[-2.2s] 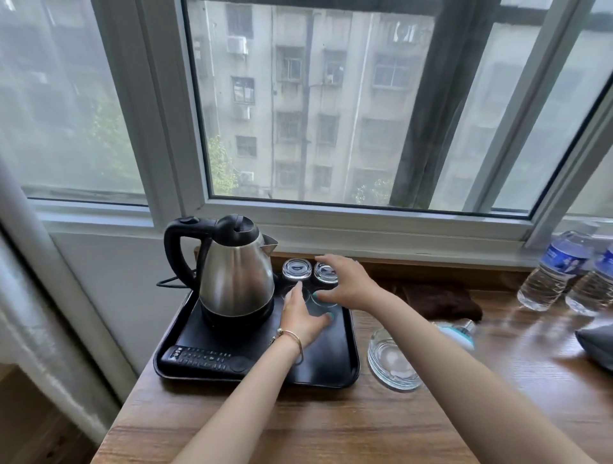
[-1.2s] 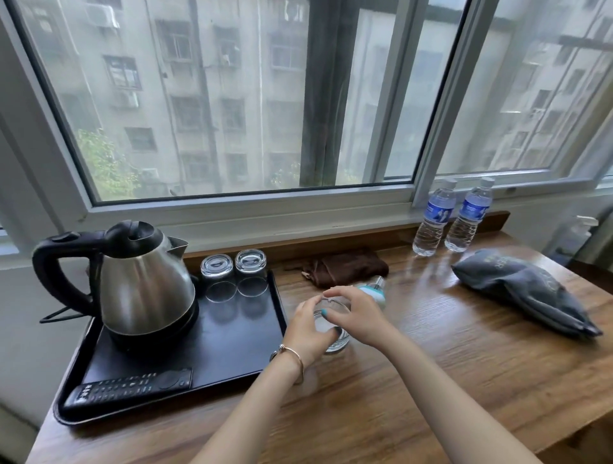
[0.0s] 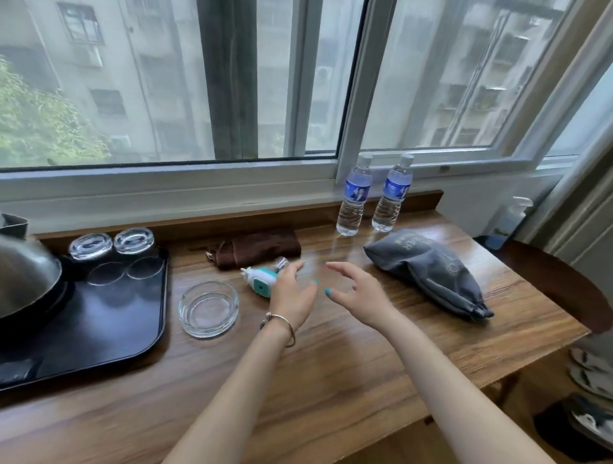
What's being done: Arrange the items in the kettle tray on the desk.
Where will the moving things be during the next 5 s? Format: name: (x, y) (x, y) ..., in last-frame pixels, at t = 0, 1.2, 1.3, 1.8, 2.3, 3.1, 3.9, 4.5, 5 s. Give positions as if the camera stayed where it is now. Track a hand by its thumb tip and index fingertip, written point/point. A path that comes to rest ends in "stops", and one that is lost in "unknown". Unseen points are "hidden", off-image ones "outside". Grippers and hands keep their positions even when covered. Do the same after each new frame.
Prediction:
gray drawstring hair dryer bag: (428, 270) (429, 265) (426, 265) (426, 263) (419, 260) (410, 262) (377, 278) (282, 320) (166, 321)
left hand: (314, 281)/(303, 258) (416, 240)/(384, 223) (420, 241)/(392, 221) (419, 254)/(393, 246) (404, 242)/(387, 247) (399, 243)/(388, 241) (347, 268)/(349, 259) (270, 318)/(246, 313) (146, 339)/(116, 327)
right hand: (326, 290)/(325, 264) (430, 261)/(446, 240) (424, 261)/(439, 240) (430, 267)/(426, 236) (438, 240)/(413, 223) (408, 263)/(427, 236) (397, 267)/(386, 242) (296, 330)/(289, 277) (171, 349)/(193, 262)

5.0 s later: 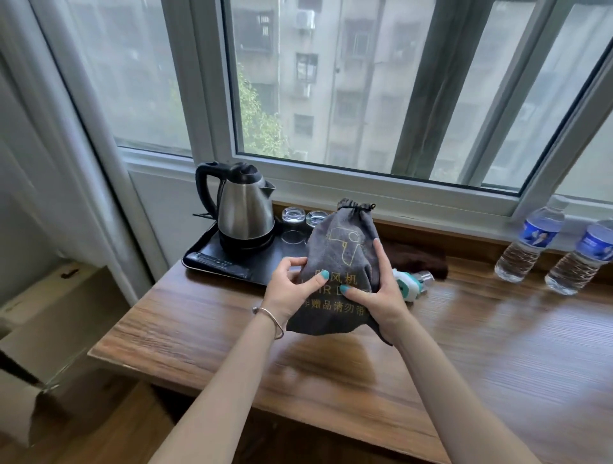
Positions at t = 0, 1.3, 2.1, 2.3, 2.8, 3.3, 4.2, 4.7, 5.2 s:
gray drawstring hair dryer bag: (338, 273) (308, 208) (303, 219) stops
left hand: (326, 276)/(311, 263) (292, 228)/(281, 209) (284, 261)/(283, 217) (279, 252)/(279, 211) (283, 260)/(279, 213) (283, 271)/(276, 218) (310, 275)/(318, 250) (393, 303)/(378, 260) (379, 307)/(365, 257)
right hand: (338, 291)/(369, 239) (299, 235)/(333, 199) (291, 263)/(327, 212) (294, 255)/(331, 210) (296, 256)/(335, 213) (291, 263)/(331, 218) (312, 274)/(343, 232) (400, 292)/(418, 248) (405, 305)/(395, 264)

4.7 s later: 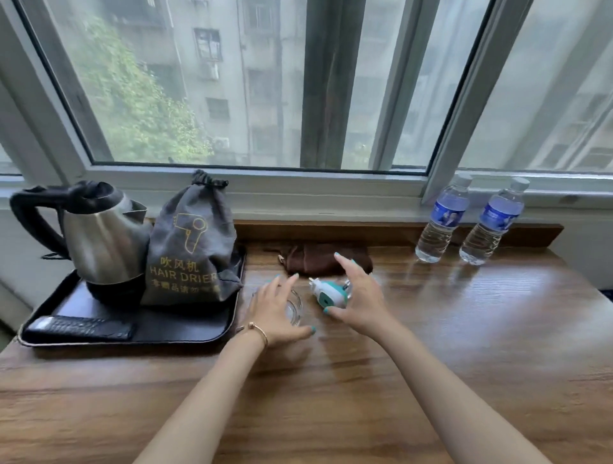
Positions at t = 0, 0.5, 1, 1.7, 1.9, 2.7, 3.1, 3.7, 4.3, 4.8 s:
white and teal plug-in mosquito repellent: (330, 295) (329, 296) (303, 279) (162, 294) (133, 292) (112, 287) (103, 281) (59, 294) (66, 294) (70, 297)
black remote control: (81, 328) (81, 328) (81, 328) (81, 328) (100, 329) (102, 329) (99, 321) (69, 375) (48, 374) (48, 374)
left hand: (316, 328)/(295, 273) (303, 332)/(280, 273) (293, 320)/(278, 273) (143, 314)/(149, 295) (101, 319)/(110, 297) (90, 329)/(108, 308) (86, 324)/(102, 299) (53, 379)/(75, 349) (23, 331)/(22, 301) (52, 312)/(68, 278)
right hand: (323, 309)/(336, 253) (332, 320)/(315, 274) (297, 303)/(291, 257) (157, 325)/(168, 284) (124, 320)/(136, 282) (100, 310)/(115, 276) (89, 304)/(104, 270) (43, 311)/(64, 281) (49, 310)/(75, 283) (54, 331)/(83, 305)

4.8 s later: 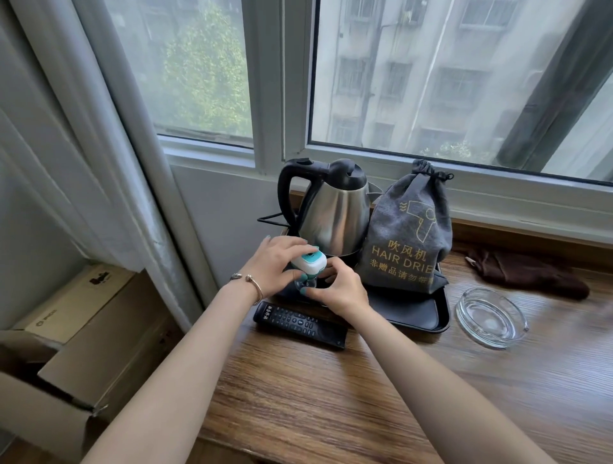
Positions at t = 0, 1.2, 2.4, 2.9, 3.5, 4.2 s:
white and teal plug-in mosquito repellent: (309, 262) (296, 249) (291, 246) stops
black remote control: (300, 324) (300, 324) (329, 298) (331, 291) (322, 292) (291, 293)
left hand: (300, 272)/(314, 245) (290, 267)/(293, 238) (312, 307)/(313, 278) (317, 292)/(322, 270) (304, 292)/(309, 275) (375, 279)/(389, 269)
right hand: (301, 289)/(317, 271) (302, 270)/(310, 262) (348, 314)/(354, 293) (352, 300)/(356, 282) (341, 302)/(347, 283) (384, 290)/(388, 272)

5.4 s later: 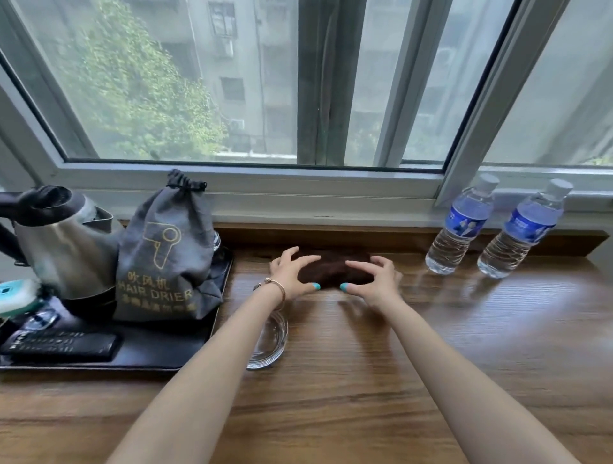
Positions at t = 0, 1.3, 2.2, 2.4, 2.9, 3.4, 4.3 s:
folded brown cloth: (331, 270) (386, 268) (379, 269) stops
round glass ashtray: (265, 340) (265, 340) (265, 340) (254, 334) (253, 335) (267, 279) (262, 265)
left hand: (317, 284)/(318, 256) (371, 281)/(377, 263) (297, 275)/(306, 256) (263, 284)/(270, 262) (250, 281)/(251, 258) (247, 262)/(250, 245) (255, 268)/(242, 242)
right hand: (343, 284)/(345, 263) (397, 278)/(399, 259) (285, 321)/(298, 273) (246, 365)/(268, 282) (241, 370)/(260, 285) (247, 303)/(272, 242) (242, 281)/(269, 235)

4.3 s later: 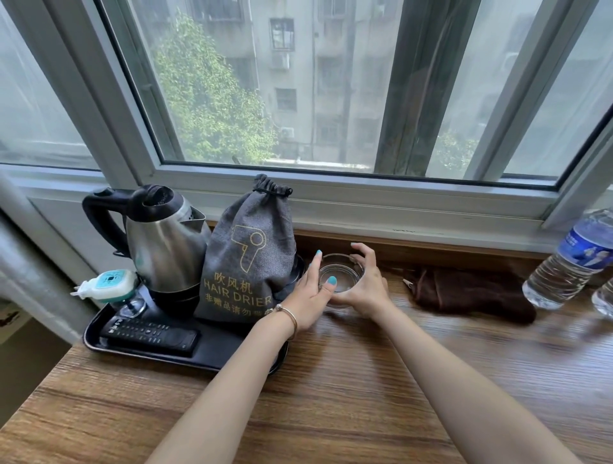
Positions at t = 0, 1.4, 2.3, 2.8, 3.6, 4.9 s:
folded brown cloth: (471, 294) (460, 294) (415, 288) (433, 288) (396, 283) (396, 283)
water bottle with blue label: (573, 260) (573, 260) (573, 260) (573, 260) (579, 256) (532, 252)
left hand: (334, 280)/(319, 252) (339, 297)/(366, 269) (412, 316)/(415, 289) (430, 308)/(428, 283) outside (595, 216)/(605, 196)
right hand: (322, 293)/(348, 246) (416, 301)/(413, 281) (438, 307)/(436, 280) (448, 305)/(453, 276) outside (554, 269)/(573, 240)

